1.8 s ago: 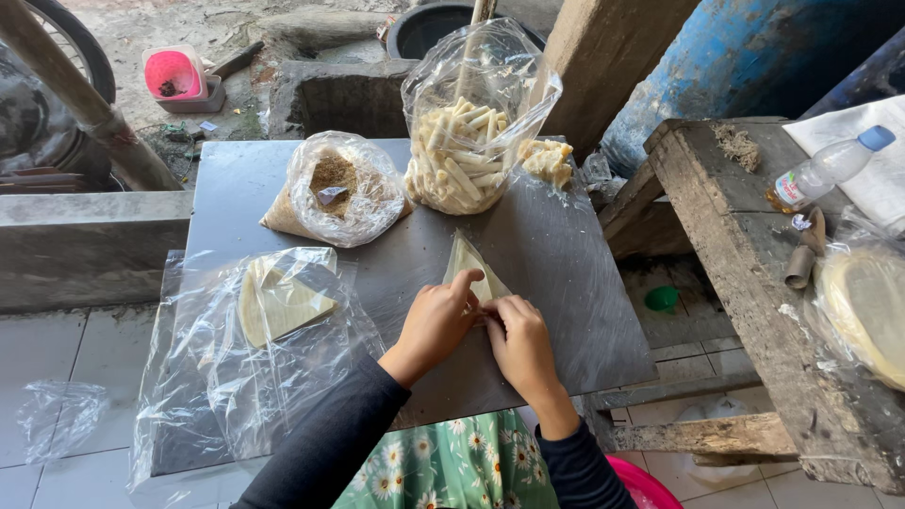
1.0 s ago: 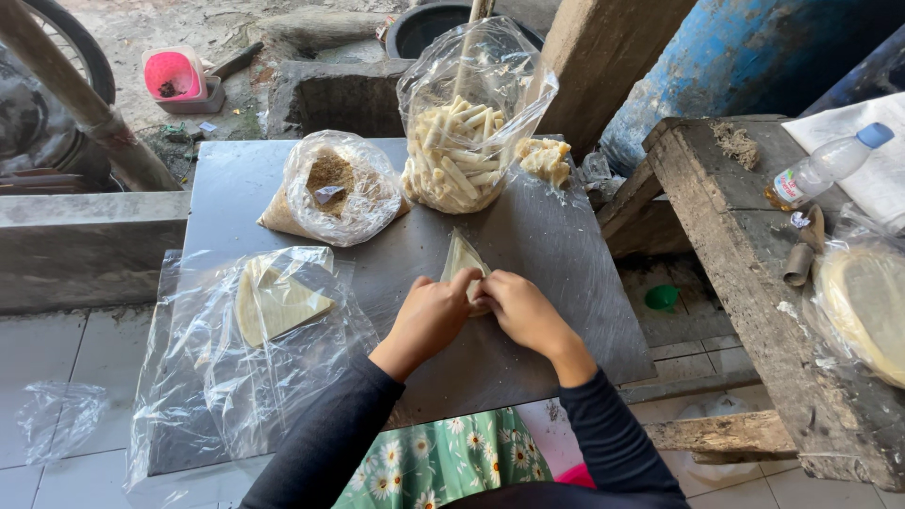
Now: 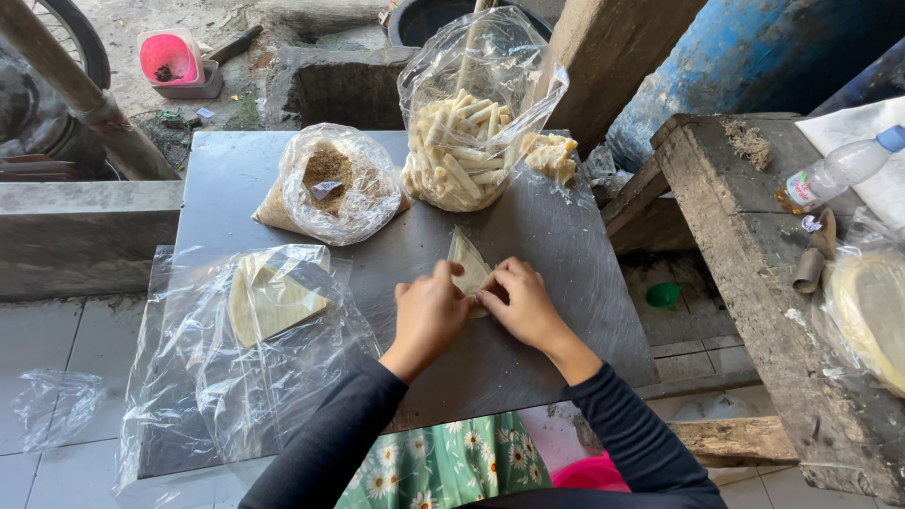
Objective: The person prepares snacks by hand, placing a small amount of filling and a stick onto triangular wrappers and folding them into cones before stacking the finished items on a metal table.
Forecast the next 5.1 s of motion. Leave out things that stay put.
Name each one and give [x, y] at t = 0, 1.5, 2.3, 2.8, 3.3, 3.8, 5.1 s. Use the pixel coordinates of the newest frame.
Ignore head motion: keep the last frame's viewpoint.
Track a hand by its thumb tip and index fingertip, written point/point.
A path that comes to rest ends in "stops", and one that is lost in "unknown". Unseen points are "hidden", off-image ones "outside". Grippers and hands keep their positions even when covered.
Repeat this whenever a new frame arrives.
left hand: [470, 298]/[458, 273] [460, 282]/[463, 264] [469, 292]/[462, 269] [459, 281]/[458, 259] [461, 285]/[451, 260] [460, 287]/[451, 226] [439, 266]/[435, 234]
right hand: [481, 295]/[486, 290] [482, 282]/[480, 278] [481, 291]/[483, 281] [476, 283]/[478, 275] [481, 287]/[480, 278] [477, 291]/[478, 279] [533, 190]/[537, 182]

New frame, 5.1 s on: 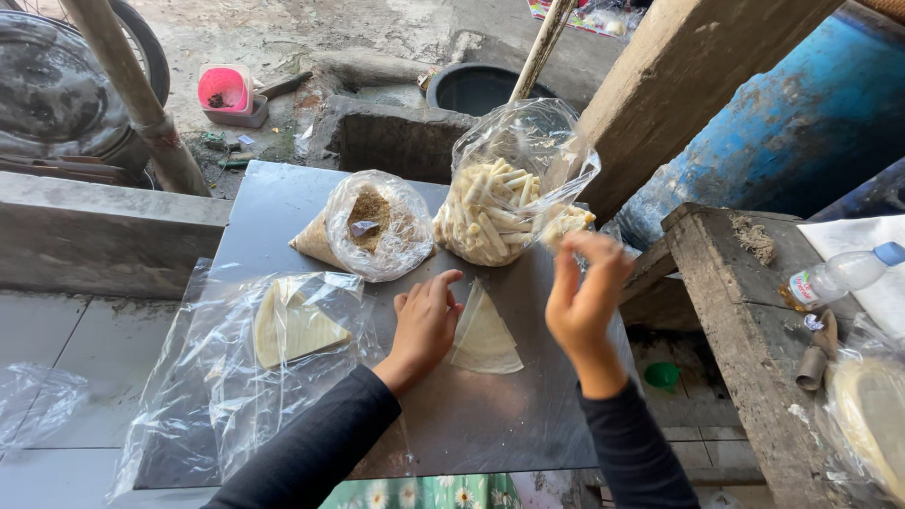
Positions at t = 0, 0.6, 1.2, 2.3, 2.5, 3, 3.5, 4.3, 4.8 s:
triangular pastry wrapper: [484, 336] [484, 336] [484, 336] [484, 336] [480, 341] [477, 320] [477, 327] [488, 342] [488, 336]
small white scoop: [363, 228] [361, 229] hidden [427, 256] [468, 307] hidden hidden [411, 240] [388, 231]
left hand: [458, 306]/[458, 275] [465, 326]/[458, 294] [460, 331]/[464, 323] [461, 359]/[448, 322] [460, 361]/[452, 315] [451, 353]/[457, 312] [455, 353]/[453, 310] [451, 346]/[462, 315] [451, 335]/[466, 304]
right hand: [562, 249]/[567, 243] [371, 231]/[368, 216] [380, 199]/[373, 199] [437, 267]/[436, 262] [476, 312]/[474, 307] [490, 348]/[488, 350] [496, 351]/[497, 355] [420, 242]/[425, 237] [485, 276]/[484, 270]

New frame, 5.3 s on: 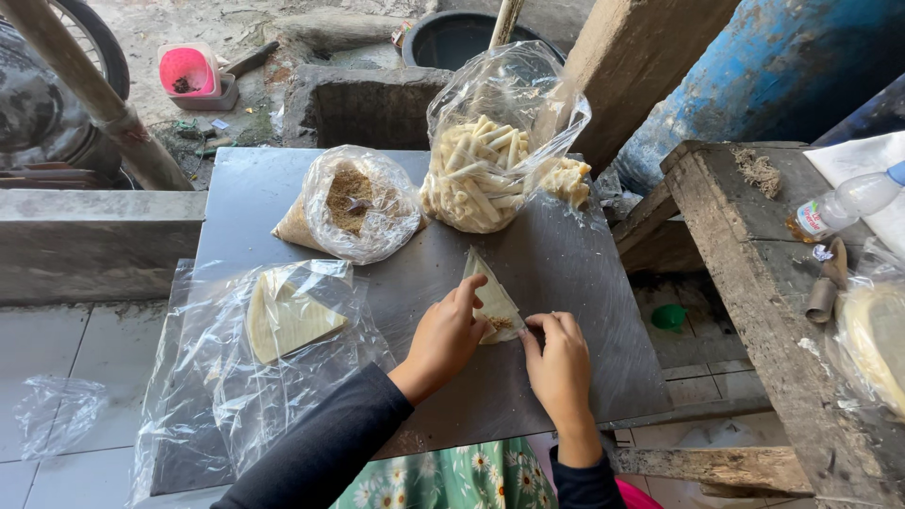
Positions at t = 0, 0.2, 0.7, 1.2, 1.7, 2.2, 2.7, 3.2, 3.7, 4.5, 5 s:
triangular pastry wrapper: [492, 304] [494, 305] [489, 295] [483, 288] stops
left hand: [483, 325]/[480, 281] [481, 320]/[483, 279] [483, 317]/[486, 277] [486, 336]/[497, 306] [487, 324]/[491, 296] [481, 311]/[488, 285] [478, 311]/[469, 287] [476, 309]/[481, 284] [474, 304]/[477, 280] stops
right hand: [524, 332]/[531, 323] [525, 325]/[527, 322] [501, 329]/[497, 319] [495, 341]/[495, 324] [499, 323]/[495, 316] [496, 307]/[497, 300] [494, 310]/[502, 306] [502, 312]/[500, 303] [499, 306]/[499, 297] stops

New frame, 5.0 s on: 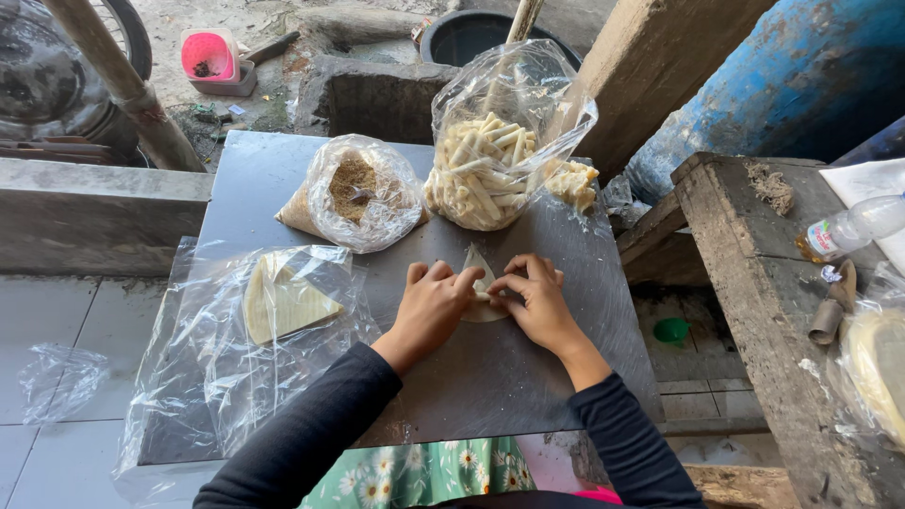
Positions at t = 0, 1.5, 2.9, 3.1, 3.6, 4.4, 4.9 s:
triangular pastry wrapper: [484, 314] [484, 314] [484, 314] [484, 314] [484, 314] [470, 288] [474, 294]
small white scoop: [361, 199] hidden [373, 189] [370, 182] [455, 251] [485, 270] [503, 280]
left hand: [467, 297]/[479, 276] [453, 297]/[443, 266] [456, 307]/[457, 285] [462, 304]/[456, 281] [454, 311]/[440, 258] [446, 298]/[447, 256] [459, 302]/[445, 254]
right hand: [497, 302]/[493, 292] [550, 207]/[559, 201] [366, 190]/[370, 188] [371, 189]/[374, 187] [458, 259]/[457, 257] [494, 306]/[494, 307] [506, 291]/[513, 284]

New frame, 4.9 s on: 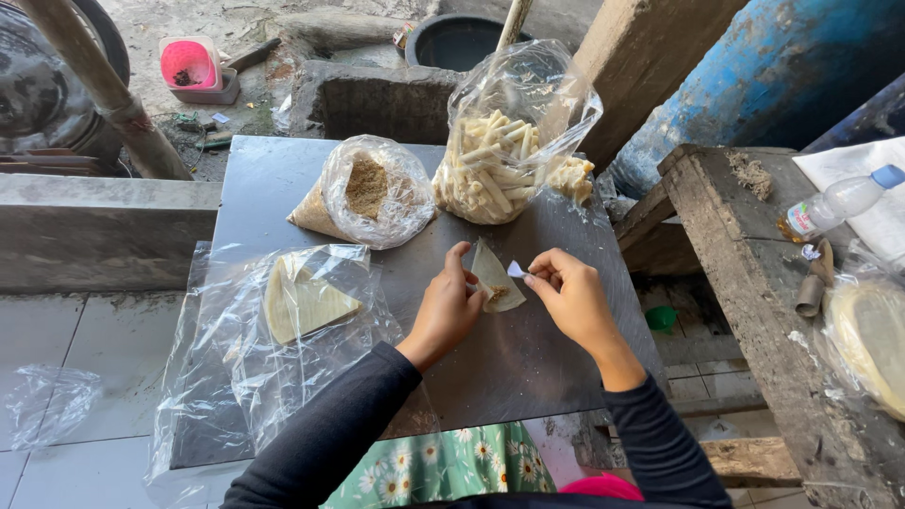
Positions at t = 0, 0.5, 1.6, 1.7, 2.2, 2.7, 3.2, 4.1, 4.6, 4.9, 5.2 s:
triangular pastry wrapper: [493, 283] [479, 287] [496, 270] [496, 269] [495, 270] [498, 270] [494, 275] [502, 276] [489, 267] [498, 266] [491, 261]
small white scoop: [516, 270] [369, 188] stops
left hand: [480, 291]/[464, 245] [480, 296]/[469, 268] [487, 292]/[477, 244] [486, 293]/[478, 244] [481, 303]/[504, 270] [492, 304]/[495, 267] [487, 281]/[483, 244] [494, 294]/[497, 259] [486, 266]/[465, 235] [483, 281]/[489, 254] [473, 259]/[470, 235]
right hand: [527, 277]/[532, 271] [393, 181]/[389, 165] [508, 296]/[514, 287] [505, 297]/[507, 285] [502, 302]/[497, 292] [502, 291]/[500, 286] [497, 277]/[498, 266] [501, 293]/[503, 284] [490, 273]/[495, 266] [498, 281]/[499, 273] [492, 260]/[495, 254]

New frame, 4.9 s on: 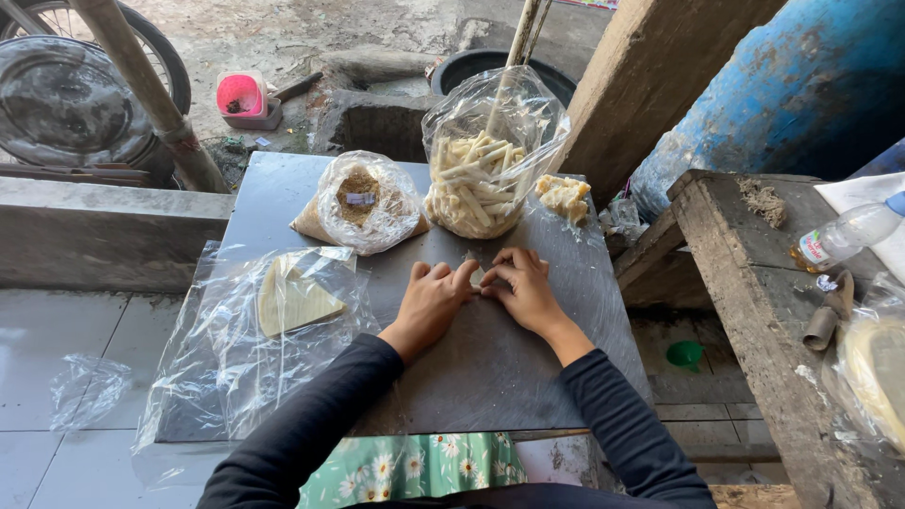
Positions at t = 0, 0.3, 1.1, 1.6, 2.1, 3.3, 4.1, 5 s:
clear plastic bag of wrappers: [293, 335] [293, 335] [293, 335] [293, 335] [293, 335] [293, 335] [327, 340] [307, 335]
left hand: [466, 293]/[472, 266] [458, 271]/[456, 248] [467, 283]/[464, 254] [465, 284]/[448, 260] [462, 287]/[465, 264] [329, 500]/[301, 423] [398, 492]/[396, 474] [340, 309]/[338, 298]
right hand: [485, 295]/[487, 286] [480, 273]/[484, 268] [478, 282]/[479, 272] [476, 286]/[480, 278] [477, 293]/[481, 284] [478, 160]/[488, 150] [385, 477]/[363, 452] [325, 480]/[327, 474]

